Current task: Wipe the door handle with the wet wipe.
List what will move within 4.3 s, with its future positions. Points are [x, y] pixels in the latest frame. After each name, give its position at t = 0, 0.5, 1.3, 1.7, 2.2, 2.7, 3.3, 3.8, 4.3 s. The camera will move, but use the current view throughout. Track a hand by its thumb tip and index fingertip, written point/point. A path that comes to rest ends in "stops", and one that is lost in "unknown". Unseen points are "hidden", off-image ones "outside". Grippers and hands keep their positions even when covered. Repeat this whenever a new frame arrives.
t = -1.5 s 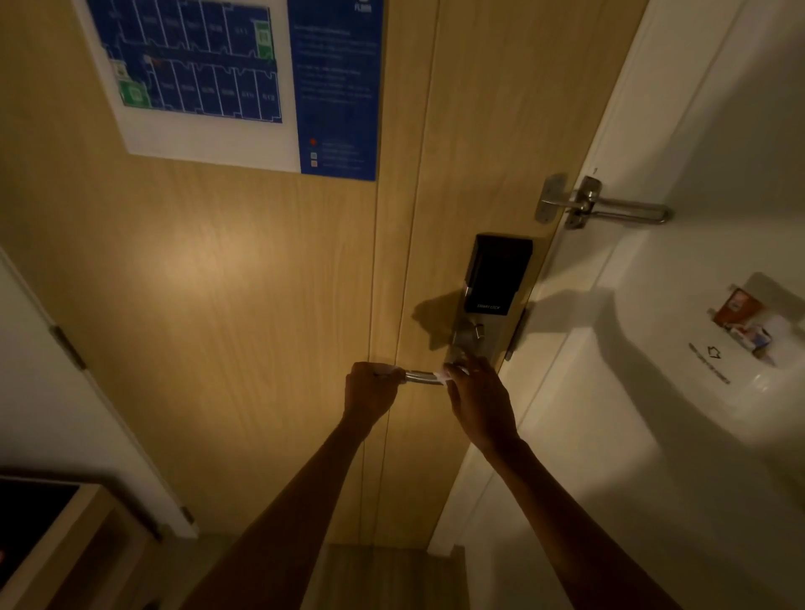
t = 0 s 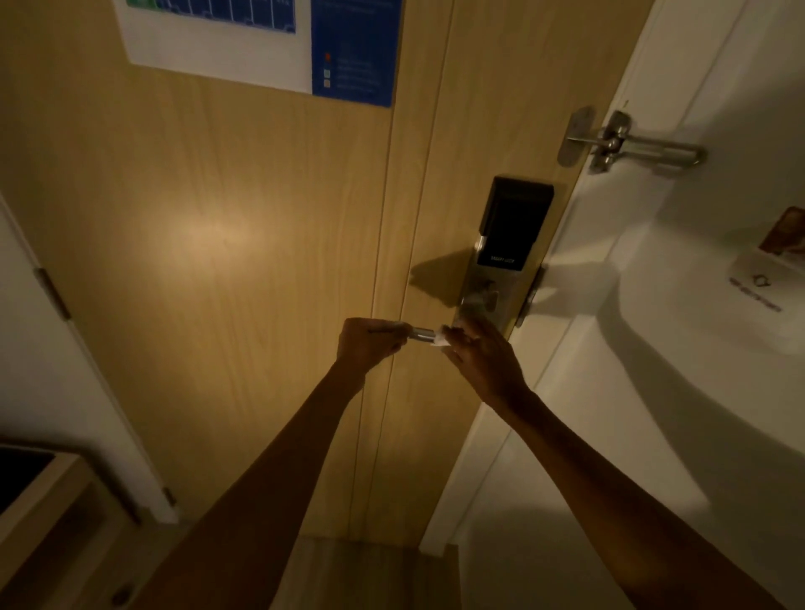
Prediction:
white wet wipe: [441, 337] [416, 336] [417, 340] [416, 333] [415, 335] [450, 339] [477, 340] [477, 338] [471, 340]
right hand: [447, 352]/[446, 330] [419, 346]/[422, 333] [418, 348]/[422, 333] [408, 333]/[413, 324] [417, 344]/[416, 328] [450, 341]/[449, 328] [477, 357]/[476, 335] [473, 347]/[473, 332] [473, 357]/[472, 334]

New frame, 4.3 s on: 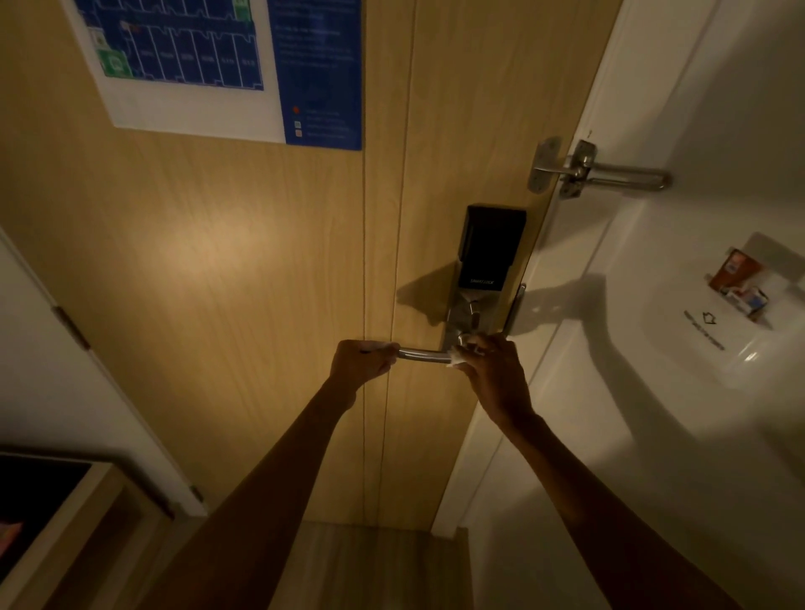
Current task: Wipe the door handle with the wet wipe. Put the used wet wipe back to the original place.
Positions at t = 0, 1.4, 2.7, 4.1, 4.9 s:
white wet wipe: [457, 356] [420, 354] [440, 358] [317, 413] outside
left hand: [397, 346]/[396, 349] [393, 350]/[395, 348] [398, 352]/[396, 353] [250, 434]/[250, 433] outside
right hand: [460, 372]/[458, 351] [419, 367]/[426, 353] [444, 369]/[444, 350] [300, 411]/[318, 398] outside

